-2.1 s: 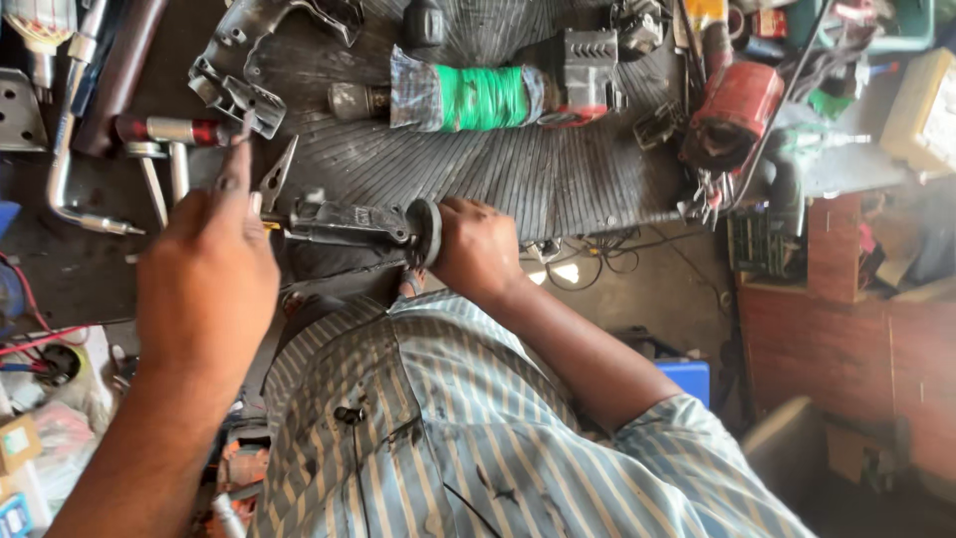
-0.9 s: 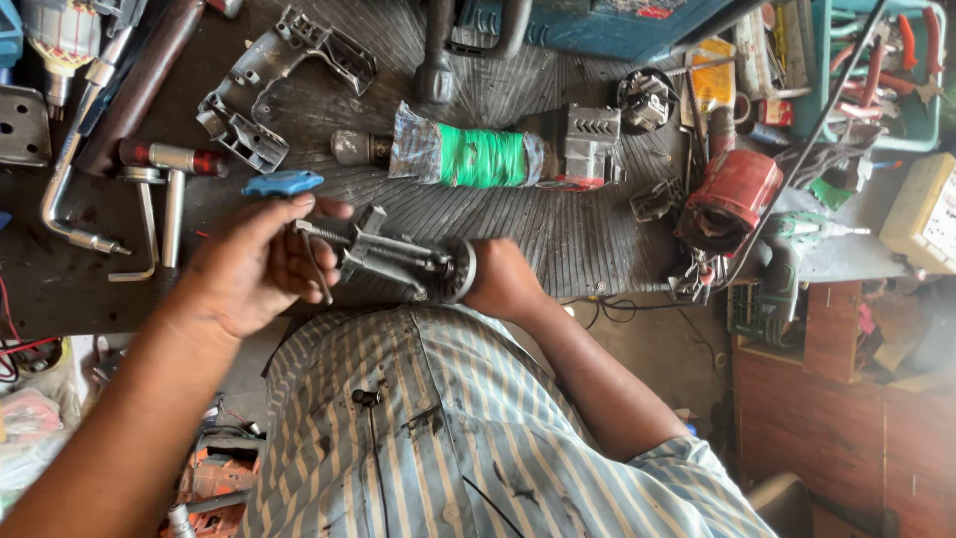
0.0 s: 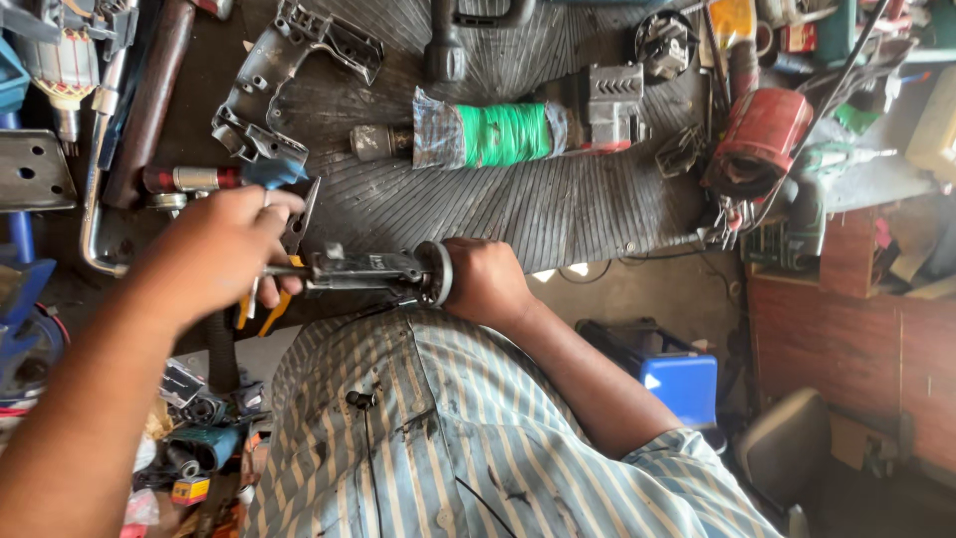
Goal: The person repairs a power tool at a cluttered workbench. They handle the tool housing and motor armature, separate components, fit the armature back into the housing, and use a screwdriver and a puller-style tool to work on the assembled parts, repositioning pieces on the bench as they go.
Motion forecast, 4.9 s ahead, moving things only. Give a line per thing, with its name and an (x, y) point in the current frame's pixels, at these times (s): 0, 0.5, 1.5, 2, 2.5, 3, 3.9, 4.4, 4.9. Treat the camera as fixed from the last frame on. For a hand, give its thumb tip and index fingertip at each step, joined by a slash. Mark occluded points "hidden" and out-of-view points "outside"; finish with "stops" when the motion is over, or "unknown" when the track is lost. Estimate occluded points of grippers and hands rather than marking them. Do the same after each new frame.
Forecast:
motor armature with fan: (438, 273) (462, 287) (504, 241) (507, 235) (506, 240) (505, 241) (502, 241) (502, 242) (515, 234)
bearing puller crossbar with screw: (329, 269) (381, 247) (402, 215) (413, 197) (421, 211) (419, 211) (414, 226) (414, 230) (369, 238)
flat metal puller jaw: (366, 263) (416, 249) (442, 214) (462, 187) (457, 204) (458, 207) (452, 207) (452, 211) (475, 188)
flat metal puller jaw: (363, 281) (399, 277) (436, 258) (428, 252) hidden hidden hidden hidden hidden
blue-handled screwdriver: (273, 175) (149, 201) (233, 142) stops
left hand: (287, 210)/(304, 210) (178, 203)/(215, 195) (412, 234)/(415, 235) (405, 239)/(397, 217) (406, 217)/(407, 204) (386, 216)/(374, 176) (381, 221)/(374, 194) (385, 226)/(384, 214) (359, 230)/(343, 209)
right hand: (430, 285)/(427, 260) (429, 308)/(428, 277) (484, 280)/(483, 245) (489, 264)/(485, 243) (499, 276)/(496, 258) (494, 274)/(491, 252) (494, 276)/(493, 262) (496, 277)/(494, 255) (501, 274)/(495, 240)

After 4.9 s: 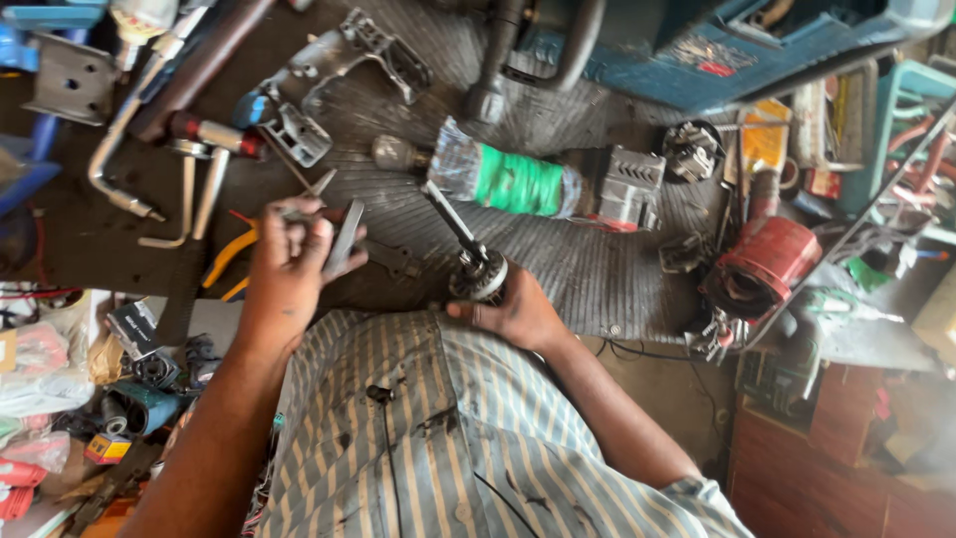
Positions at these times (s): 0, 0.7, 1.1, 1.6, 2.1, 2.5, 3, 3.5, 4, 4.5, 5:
motor armature with fan: (480, 276) (457, 286) (397, 290) (352, 305) (424, 279) (453, 267) (476, 274) (439, 305) (388, 325) (415, 326) (484, 278)
bearing puller crossbar with screw: (342, 238) (363, 241) stops
flat metal puller jaw: (453, 220) (434, 214) (389, 197) (318, 119) hidden hidden hidden outside (267, 243) (351, 323) (404, 242)
red-tipped mallet with black grip: (218, 136) (218, 139) (104, 117) (325, 248) (242, 168) (236, 141) (221, 151) (207, 160) stops
left hand: (328, 224)/(323, 201) (198, 267)/(168, 233) (157, 307)/(163, 295) (219, 367)/(213, 354) (180, 288)/(157, 275) (225, 137)/(214, 106) unknown
right hand: (452, 310)/(460, 276) (433, 322)/(443, 293) (350, 311)/(373, 312) (320, 324)/(336, 289) (397, 299)/(417, 268) (451, 301)/(462, 262) (477, 303)/(475, 261) (417, 342)/(428, 287) (350, 372)/(379, 296) (402, 358)/(421, 291) (481, 313)/(498, 268)

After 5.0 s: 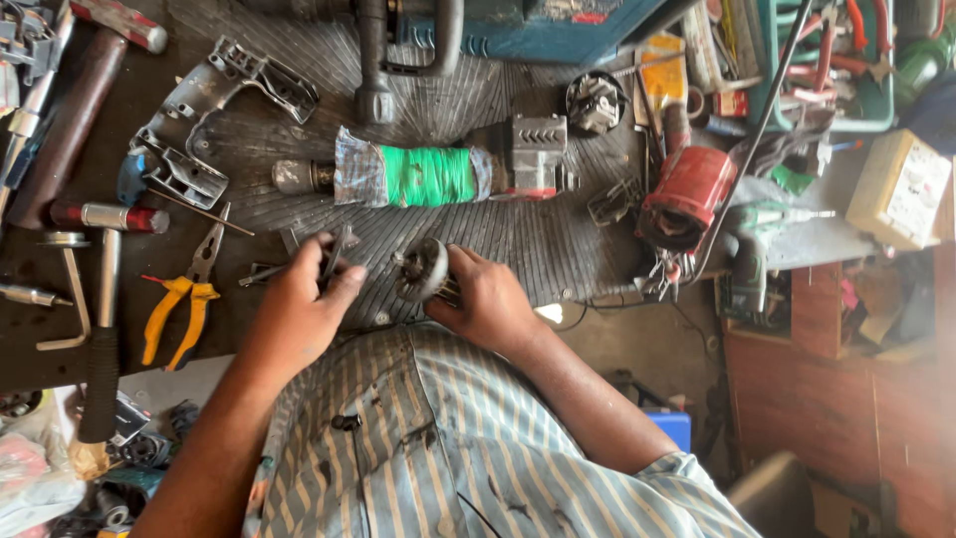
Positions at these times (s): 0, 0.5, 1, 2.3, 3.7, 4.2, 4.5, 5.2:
motor armature with fan: (427, 272) (435, 258) (331, 340) outside outside outside outside outside
flat metal puller jaw: (336, 257) (349, 218) hidden (330, 231) stops
left hand: (357, 275)/(348, 247) (318, 245)/(324, 229) (89, 419)/(95, 396) outside outside outside outside outside
right hand: (433, 306)/(438, 258) (438, 287)/(447, 234) (353, 383)/(323, 344) outside outside outside outside outside

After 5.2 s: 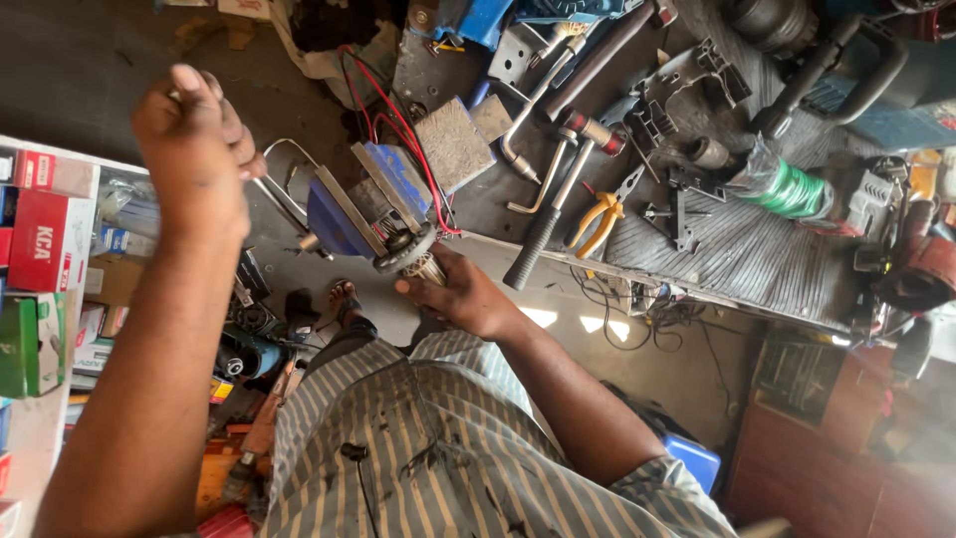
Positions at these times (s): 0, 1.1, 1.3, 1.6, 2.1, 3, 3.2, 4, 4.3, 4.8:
motor armature with fan: (414, 256) (428, 258) (427, 256) (429, 261) (417, 261) (407, 270) (401, 299) (556, 313) (577, 356) (701, 361)
steel vise handle: (272, 197) (333, 261) (333, 255) (316, 261) (317, 283) hidden hidden hidden (337, 283) (337, 283)
left hand: (170, 35)/(215, 100) (378, 323)/(380, 332) (364, 297)/(383, 312) (360, 287)/(348, 274) (358, 280)/(346, 294) (480, 167)/(460, 191) (447, 187)/(443, 217) (359, 300)/(349, 293) (537, 340)/(545, 299) (692, 365)/(700, 337)
right hand: (400, 290)/(396, 265) (419, 272)/(426, 274) (419, 274)/(425, 275) (413, 277)/(417, 274) (409, 273)/(405, 264) (396, 307)/(394, 289) (399, 328)/(393, 307) (549, 351)/(534, 312) (568, 387)/(565, 335) (686, 388)/(699, 349)

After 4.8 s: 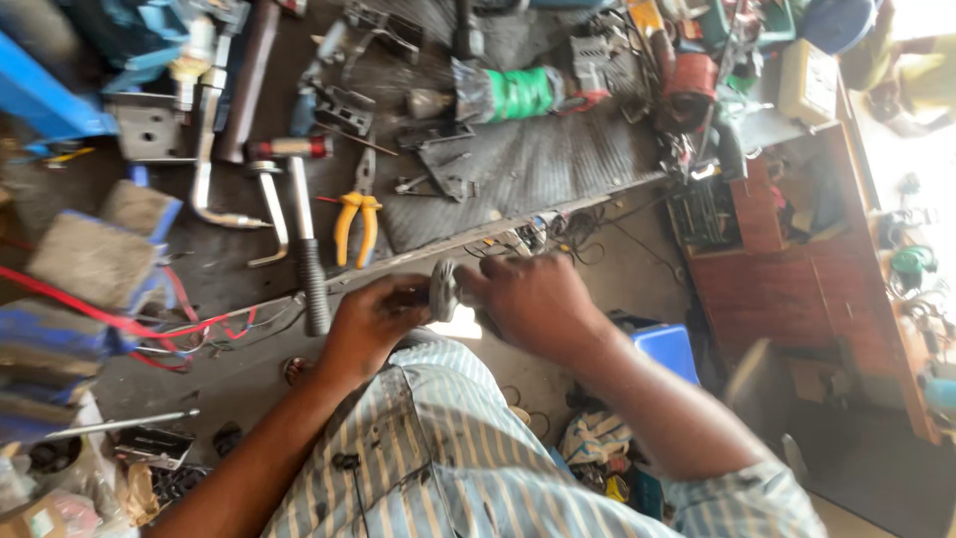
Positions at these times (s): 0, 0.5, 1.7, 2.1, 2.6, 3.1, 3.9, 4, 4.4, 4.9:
motor armature with fan: (451, 290) (571, 210) (561, 207) (539, 179) (530, 168) (541, 137) stops
bearing puller crossbar with screw: (433, 172) (433, 172) (433, 172) (433, 172) (433, 172) (433, 172) (452, 159) (472, 157) (487, 185) (414, 219)
flat metal puller jaw: (439, 134) (439, 134) (439, 134) (439, 134) (439, 134) (409, 149) (389, 215) (406, 213) (462, 210) (437, 256)
left hand: (446, 299)/(450, 267) (578, 196)/(578, 184) (456, 192)/(451, 136) (441, 185)/(456, 152) (426, 155)/(424, 115) (395, 160)/(390, 159) (417, 205)/(404, 177) (423, 198)/(417, 168) (477, 216)/(457, 174) (440, 219)/(415, 194)
right hand: (479, 316)/(468, 276) (602, 226)/(583, 192) (574, 227)/(572, 185) (539, 195)/(543, 143) (548, 171)/(538, 126) (557, 150)/(567, 114) (468, 185)/(454, 151) (499, 172)/(474, 151) (507, 189)/(485, 181) (455, 182)/(448, 149)

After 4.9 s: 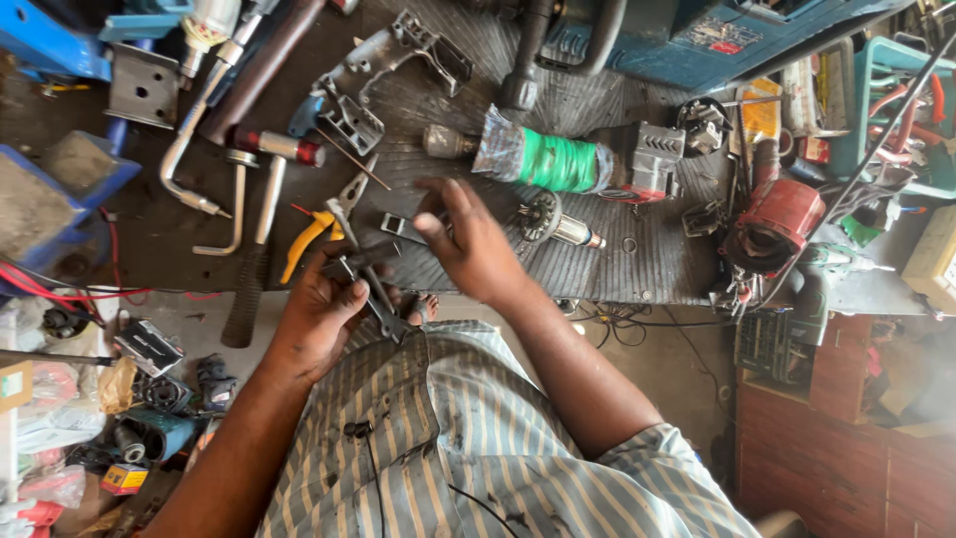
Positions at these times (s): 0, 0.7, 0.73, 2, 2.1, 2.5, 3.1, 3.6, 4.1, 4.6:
motor armature with fan: (556, 223) (556, 223) (556, 223) (537, 233) (526, 247) (518, 276) (523, 275) (530, 272) (538, 268) (539, 263)
bearing puller crossbar with screw: (358, 265) (387, 246) (389, 245) (441, 180) (457, 180) (520, 227) (527, 242) (541, 241) (575, 239) (575, 235)
flat metal puller jaw: (376, 309) (392, 289) (393, 289) (455, 222) (471, 225) (516, 269) (522, 269) (536, 269) (562, 266) (563, 260)
flat metal puller jaw: (406, 229) (432, 251) (433, 251) (437, 206) (449, 208) (477, 251) (468, 245) (474, 242) (494, 237) (493, 230)
left hand: (370, 280)/(365, 239) (402, 252)/(402, 241) (405, 252)/(406, 246) (450, 182)/(432, 164) (470, 184)/(445, 174) (533, 235)/(509, 227) (525, 245)/(521, 237) (546, 239)/(533, 212) (570, 231)/(571, 179) (555, 227)/(573, 178)
right hand: (409, 244)/(423, 202) (436, 260)/(448, 250) (440, 260)/(452, 251) (509, 249)/(550, 186) (503, 272)/(544, 199) (492, 291)/(511, 241) (505, 284)/(521, 237) (510, 284)/(525, 235) (515, 273)/(540, 237) (518, 268)/(541, 235)

